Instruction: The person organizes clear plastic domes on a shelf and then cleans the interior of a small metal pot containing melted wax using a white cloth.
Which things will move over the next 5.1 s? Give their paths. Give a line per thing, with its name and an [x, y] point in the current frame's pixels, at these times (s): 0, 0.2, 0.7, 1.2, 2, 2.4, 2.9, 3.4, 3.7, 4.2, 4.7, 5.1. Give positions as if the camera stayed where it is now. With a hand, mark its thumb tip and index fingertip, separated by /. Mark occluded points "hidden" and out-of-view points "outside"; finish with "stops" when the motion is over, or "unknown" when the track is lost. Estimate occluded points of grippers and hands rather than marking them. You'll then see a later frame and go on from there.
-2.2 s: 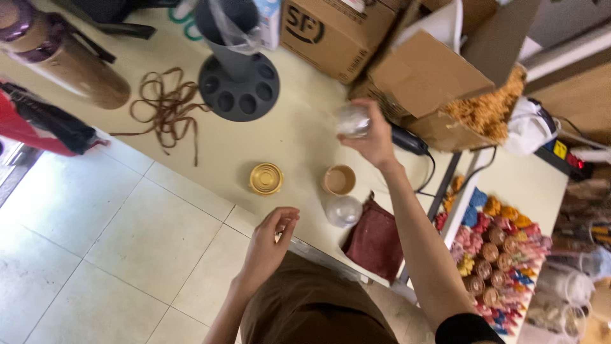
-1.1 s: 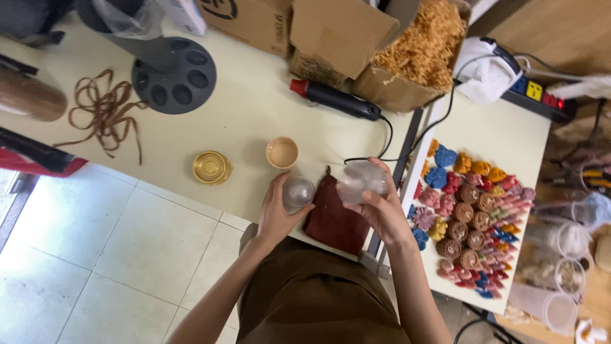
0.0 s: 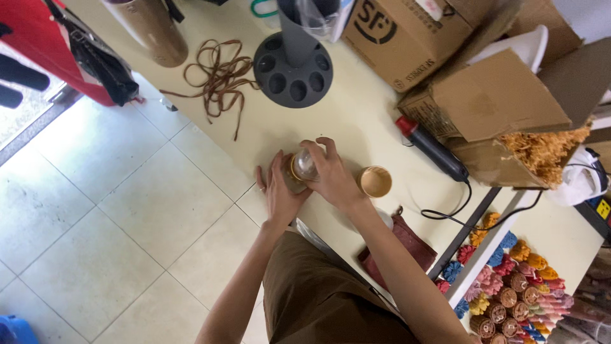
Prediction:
short stack of clear plastic domes: [305, 164] [299, 163] [307, 170] [313, 170] [331, 174] [331, 175] [334, 174] [363, 156] [374, 155] [371, 155] [455, 270] outside
tall stack of clear plastic domes: [384, 221] [384, 221] [384, 221] [401, 235] [417, 228] [400, 183] [396, 193] [369, 213] [380, 219] [382, 213] outside outside
stack of gold round bases: [293, 171] [292, 171] [300, 181] [306, 182] [315, 184] [319, 187] [324, 189] [356, 173] [359, 168] [351, 166] [395, 264] outside
stack of tan paper cups: [375, 182] [375, 182] [375, 182] [375, 182] [375, 182] [377, 201] [374, 212] hidden hidden hidden [385, 293] outside
left hand: [315, 188]/[279, 151] [314, 186]/[279, 148] [319, 184]/[295, 152] [323, 191]/[315, 158] [334, 191]/[332, 161] [333, 195]/[333, 165] [336, 198]/[336, 161] [374, 188]/[355, 131] [381, 187]/[366, 132] [374, 182]/[366, 137] [440, 305]/[445, 242] outside
right hand: [304, 181]/[302, 142] [300, 182]/[295, 145] [303, 194]/[304, 147] [385, 225]/[414, 212] [387, 233]/[432, 220] [376, 197]/[412, 169] [368, 199]/[413, 189] [375, 220]/[380, 209] [344, 214]/[391, 222] [345, 205]/[394, 214] [389, 317]/outside outside

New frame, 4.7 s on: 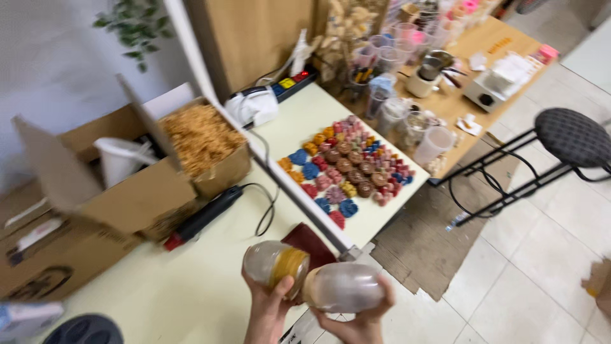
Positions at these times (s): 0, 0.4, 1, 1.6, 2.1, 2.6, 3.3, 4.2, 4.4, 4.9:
short stack of clear plastic domes: [264, 262] [398, 221] [479, 173] [462, 95] [416, 66] outside outside outside stops
tall stack of clear plastic domes: [348, 288] [552, 261] outside outside outside outside outside outside outside outside
stack of gold round bases: [290, 270] [418, 237] [493, 191] [479, 109] [429, 68] outside outside hidden hidden outside
stack of tan paper cups: [312, 286] [466, 258] [575, 176] [542, 64] [471, 20] outside outside outside outside outside
left hand: [291, 279]/[254, 251] [472, 243]/[418, 205] [573, 175]/[517, 139] [530, 67]/[480, 50] [472, 11]/[439, 8] outside outside outside outside outside
right hand: [314, 312]/[379, 277] [500, 277]/[602, 254] outside [577, 45]/outside outside outside outside outside outside outside

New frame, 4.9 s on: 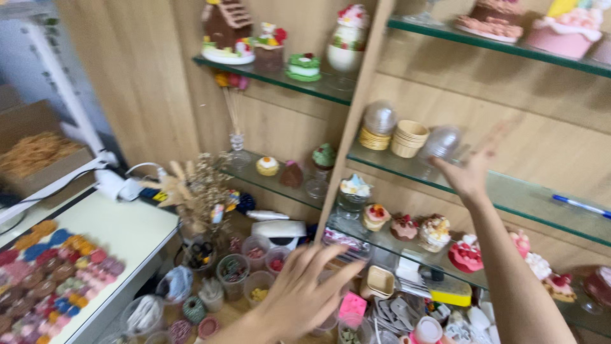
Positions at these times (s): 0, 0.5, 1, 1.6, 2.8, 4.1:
left hand: [334, 292]/[354, 263] outside outside outside outside outside
right hand: [433, 159]/[508, 122] [347, 264]/[375, 254] outside outside outside outside

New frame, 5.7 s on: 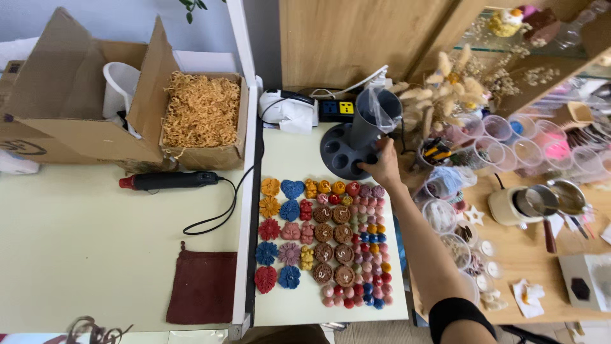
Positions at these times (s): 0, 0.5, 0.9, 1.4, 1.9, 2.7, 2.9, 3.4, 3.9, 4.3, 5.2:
dark gray cone stand with round base: [363, 134] [376, 134] stops
brown ribbon: [95, 333] outside outside hidden hidden [523, 241] [532, 194] [478, 126] [508, 116] [467, 133] [446, 138]
left hand: [107, 324]/[107, 313] [344, 341]/outside outside outside [547, 325]/[563, 324] [504, 231]/[516, 220] [494, 243]/[491, 226] [489, 265]/[484, 250] [488, 261]/[482, 246] [475, 271]/[470, 259] [471, 302]/[463, 289]
right hand: [359, 163]/[383, 139] [414, 313]/[382, 277] outside outside outside [546, 240]/[538, 228] [548, 191]/[548, 191] [485, 125]/[478, 121] [519, 113]/[512, 109] [476, 136]/[468, 130] [449, 142]/[438, 143]

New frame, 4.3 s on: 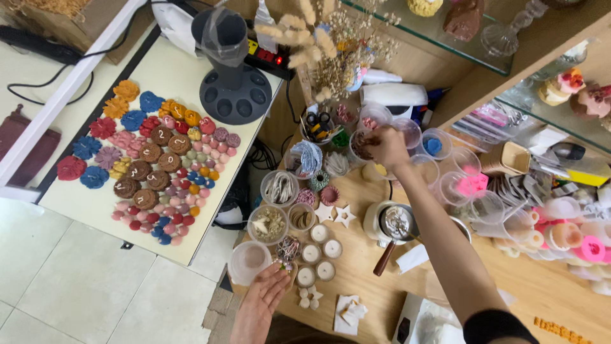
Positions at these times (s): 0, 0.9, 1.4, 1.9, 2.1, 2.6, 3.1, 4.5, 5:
brown ribbon: [366, 142] [364, 147] [379, 170] stops
left hand: [260, 276]/[277, 267] [233, 303]/[249, 290] [240, 297]/[249, 298] outside outside outside outside outside outside
right hand: [369, 148]/[366, 139] [362, 152]/[353, 149] [403, 167]/[408, 175] outside outside outside outside outside outside

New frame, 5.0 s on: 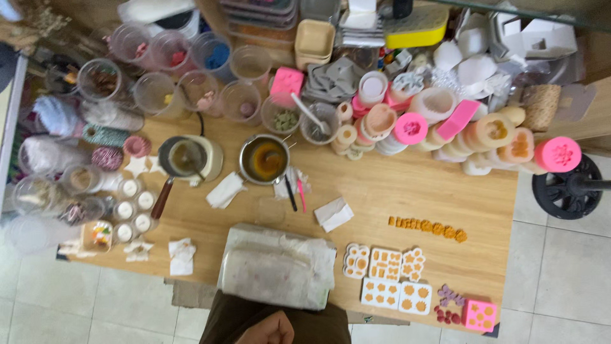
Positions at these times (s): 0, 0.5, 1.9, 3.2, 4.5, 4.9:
folded white tissue: [333, 214] [333, 214] [351, 205] [312, 234] [255, 190] [221, 166]
folded white tissue: [225, 190] [225, 190] [225, 190] [255, 164] [192, 194] [191, 188]
left hand: [287, 340]/[284, 343] outside [178, 291]/[178, 284] [250, 178]/[252, 179] [186, 204]/[165, 195] [194, 197]/[170, 186]
right hand: [396, 300]/[399, 290] [381, 270]/[381, 275] [354, 182]/[367, 180] [341, 219]/[339, 192] [273, 184]/[276, 173] [233, 159]/[238, 147]

